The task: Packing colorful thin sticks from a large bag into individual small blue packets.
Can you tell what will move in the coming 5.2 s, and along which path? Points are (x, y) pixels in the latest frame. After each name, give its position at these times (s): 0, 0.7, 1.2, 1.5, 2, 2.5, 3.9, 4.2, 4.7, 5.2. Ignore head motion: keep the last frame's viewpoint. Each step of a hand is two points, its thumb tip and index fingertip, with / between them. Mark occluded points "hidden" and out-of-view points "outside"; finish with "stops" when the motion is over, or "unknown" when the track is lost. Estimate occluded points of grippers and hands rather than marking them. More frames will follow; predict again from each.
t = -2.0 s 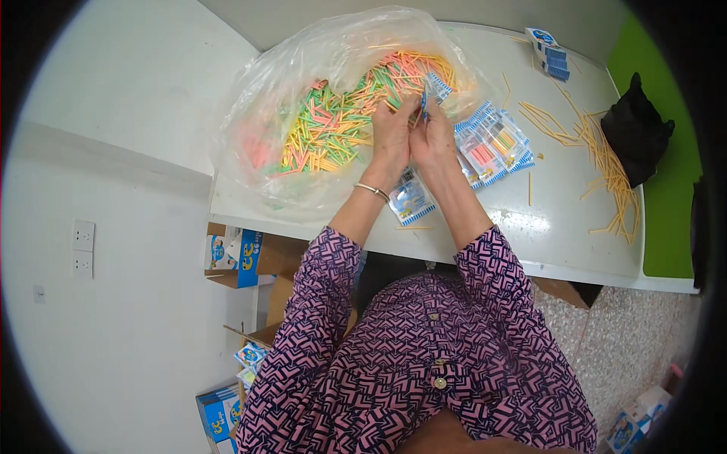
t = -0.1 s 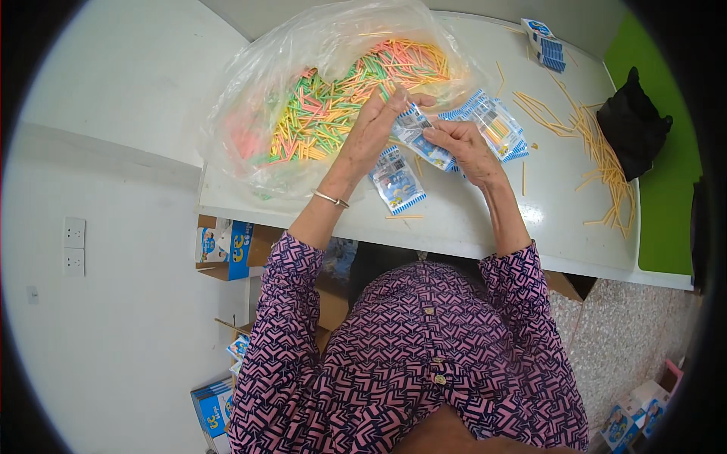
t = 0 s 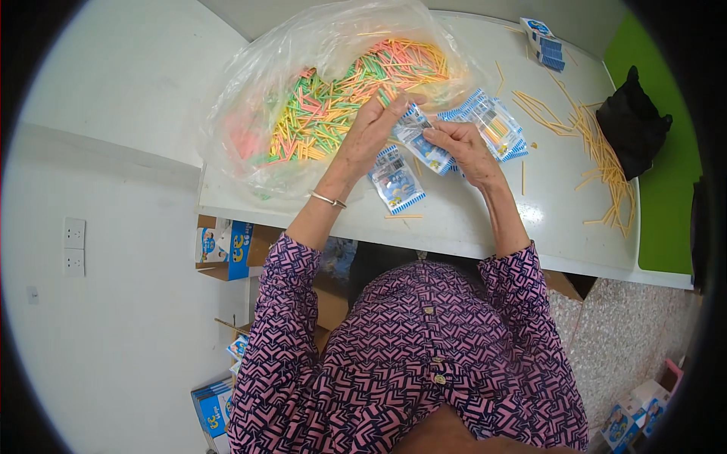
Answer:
small blue packet: (423, 138) (412, 127) (432, 130) (427, 137) (421, 145) (421, 150) (491, 126) stops
small blue packet: (396, 180) (396, 180) (396, 180) (396, 180) (396, 180) (396, 180) (397, 141) (399, 148) (402, 147) (405, 165)
bunch of colorful sticks: (392, 100) (416, 138) (431, 138) (429, 144) (424, 153) (420, 157) hidden hidden hidden hidden
single yellow stick: hidden hidden hidden (367, 89) (392, 92) (397, 104) hidden hidden hidden hidden
left hand: (403, 96)/(420, 103) (406, 115)/(406, 95) (383, 142)/(386, 135) (368, 90)/(364, 74) (392, 95)/(374, 69) (396, 105)/(383, 85) (377, 149)/(374, 136) (391, 137)/(382, 107) (370, 142)/(364, 118) (392, 147)/(391, 139)
right hand: (427, 134)/(417, 136) (423, 135)/(415, 130) (441, 132)/(433, 136) (436, 140)/(428, 144) (432, 151)/(425, 145) (430, 151)/(423, 153) (415, 143)/(419, 144) (417, 143)/(420, 148) (425, 140)/(422, 134) (412, 160)/(425, 167)

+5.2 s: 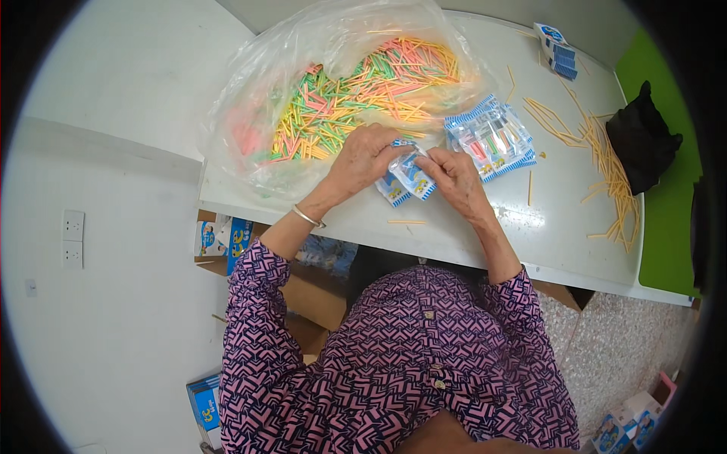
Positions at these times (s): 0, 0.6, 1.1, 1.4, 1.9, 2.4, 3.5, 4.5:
small blue packet: (411, 169) (391, 169) (391, 170) (396, 167) (428, 89) (418, 87) (415, 126) (421, 142)
bunch of mostly green sticks: hidden hidden hidden (369, 53) (377, 87) (396, 102) (366, 76) (382, 101)
left hand: (399, 150)/(398, 142) (372, 63)/(391, 56) (378, 67)/(387, 58) (373, 59)/(365, 54) (365, 69)/(375, 69) (391, 84)/(399, 87) (357, 53)/(378, 58) (383, 85)/(403, 91)
right hand: (419, 164)/(432, 172) (407, 173)/(420, 181) (406, 169)/(417, 177) (410, 166)/(420, 175) (432, 101)/(419, 97) (417, 92)/(407, 85) (429, 127)/(421, 135) (433, 142)/(423, 145)

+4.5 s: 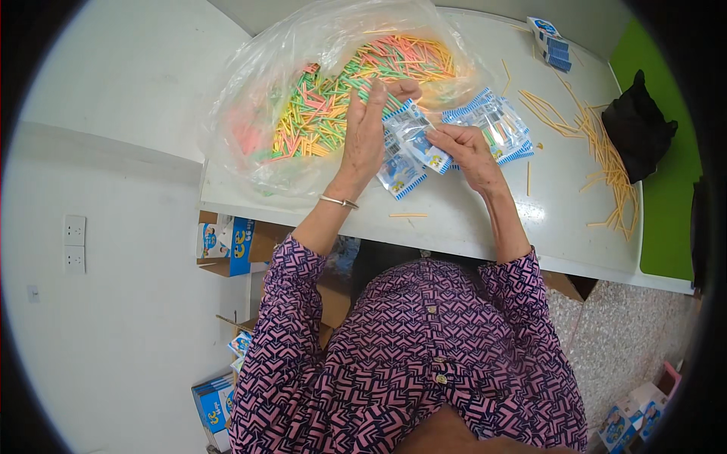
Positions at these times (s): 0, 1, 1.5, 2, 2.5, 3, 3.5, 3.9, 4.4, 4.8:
small blue packet: (418, 136) (416, 131) (422, 128) (423, 135) (443, 137) (486, 126) (497, 125) stops
small blue packet: (399, 173) (399, 173) (399, 173) (399, 173) (399, 173) (396, 164) (398, 154) (406, 157) (412, 168) (405, 156)
bunch of mostly green sticks: (379, 96) (386, 80) (422, 135) (420, 149) (440, 149) (490, 130) (497, 130) stops
left hand: (379, 81)/(400, 87) (352, 55)/(366, 52) (405, 102)/(407, 103) (427, 125)/(423, 103) (445, 126)/(438, 98) (382, 157)/(372, 138) (381, 136)/(380, 136) (385, 150)/(383, 141) (404, 148)/(402, 144) (373, 91)/(375, 91)
right hand: (431, 135)/(421, 139) (432, 134)/(427, 139) (435, 131)/(424, 121) (429, 145)/(422, 141) (448, 146)/(442, 147) (495, 134)/(502, 116) (406, 152)/(414, 149) (418, 142)/(423, 145) (417, 152)/(417, 156) (417, 150)/(428, 161)

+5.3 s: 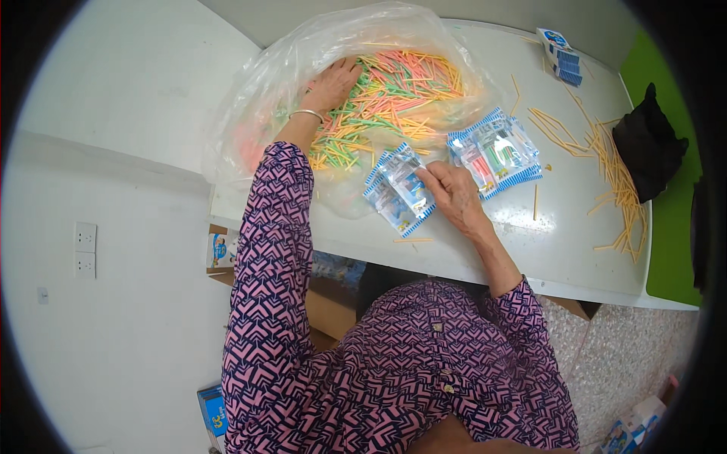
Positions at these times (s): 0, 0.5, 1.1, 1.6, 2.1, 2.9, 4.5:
small blue packet: (409, 178) (411, 174) (428, 105) (421, 106) (413, 146) (420, 163) (467, 178)
small blue packet: (392, 207) (392, 207) (392, 207) (392, 207) (392, 207) (392, 207) (402, 192)
bunch of mostly green sticks: hidden (353, 76) (402, 112) (398, 108) (364, 85) (386, 118) hidden
left hand: (349, 79)/(359, 70) (348, 75)/(346, 64) (397, 95)/(409, 94) (413, 101)/(408, 100) (336, 65)/(361, 67) (374, 96)/(404, 104) (381, 163)/(369, 155)
right hand: (421, 175)/(432, 182) (423, 165)/(431, 178) (430, 106)/(416, 99) (429, 106)/(419, 101) (433, 134)/(427, 144) (436, 150)/(430, 162) (470, 191)/(472, 167)

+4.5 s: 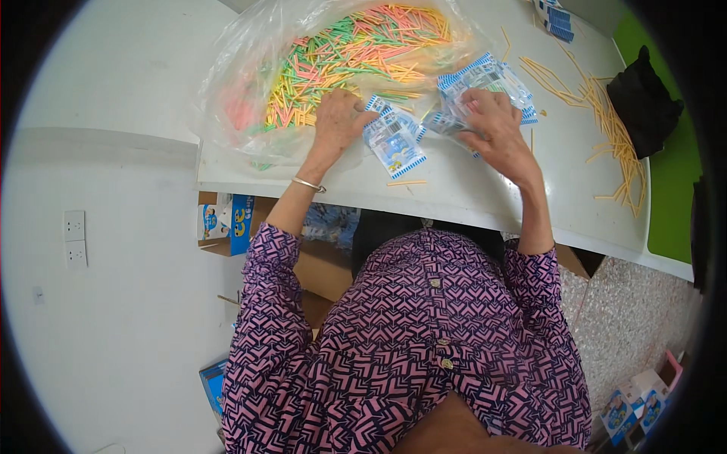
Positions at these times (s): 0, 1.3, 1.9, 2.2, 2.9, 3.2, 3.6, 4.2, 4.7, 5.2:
small blue packet: (460, 116) (464, 146) stops
small blue packet: (392, 138) (447, 68) (456, 64) (458, 62) (416, 42) (415, 38) (396, 64) (411, 84) (406, 76) (416, 84)
bunch of pink and yellow sticks: hidden hidden hidden (366, 27) (392, 50) (377, 44) (340, 21) (371, 34) (409, 82) (419, 91)
left hand: (368, 113)/(356, 106) (377, 50)/(364, 46) (380, 56)/(378, 45) (366, 39)/(362, 37) (387, 36)/(393, 37) (396, 40)/(398, 41) (334, 5)/(359, 9) (386, 33)/(414, 46) (398, 67)/(395, 44) (425, 71)/(416, 46)
right hand: (463, 135)/(464, 111) (459, 68)/(465, 88) (466, 64)/(471, 86) (465, 64)/(467, 85) (416, 44)/(405, 43) (413, 41)/(404, 39) (405, 63)/(403, 74) (418, 83)/(415, 95) (418, 77)/(408, 74) (418, 94)/(412, 95)

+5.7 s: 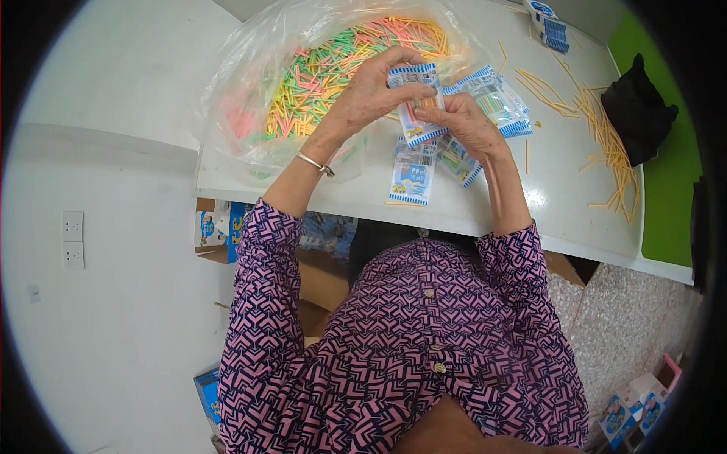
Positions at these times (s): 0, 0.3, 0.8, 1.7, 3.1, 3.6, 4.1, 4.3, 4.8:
small blue packet: (417, 104) (424, 103) (441, 97) (444, 120) hidden (467, 158) stops
small blue packet: (412, 174) (412, 174) (412, 174) (412, 174) (416, 130) (408, 144) (387, 183) (386, 183) (394, 166)
bunch of pink and yellow sticks: (417, 113) (423, 111) (443, 103) (443, 126) hidden hidden hidden hidden hidden
single yellow stick: hidden (390, 117) (388, 114) (414, 57) hidden hidden hidden hidden hidden
left hand: (428, 89)/(422, 65) (420, 79)/(418, 68) (372, 110)/(360, 103) (405, 47)/(403, 34) (400, 117)/(399, 107) (393, 126)/(396, 125) (326, 58)/(336, 46) (331, 52)/(335, 43) (338, 43)/(335, 41)
right hand: (418, 111)/(411, 114) (425, 110)/(418, 113) (443, 100)/(432, 107) (443, 124)/(436, 133) (418, 132)/(422, 131) (416, 136)/(428, 147) (397, 179)/(403, 179) (395, 180)/(400, 177) (403, 162)/(409, 167)

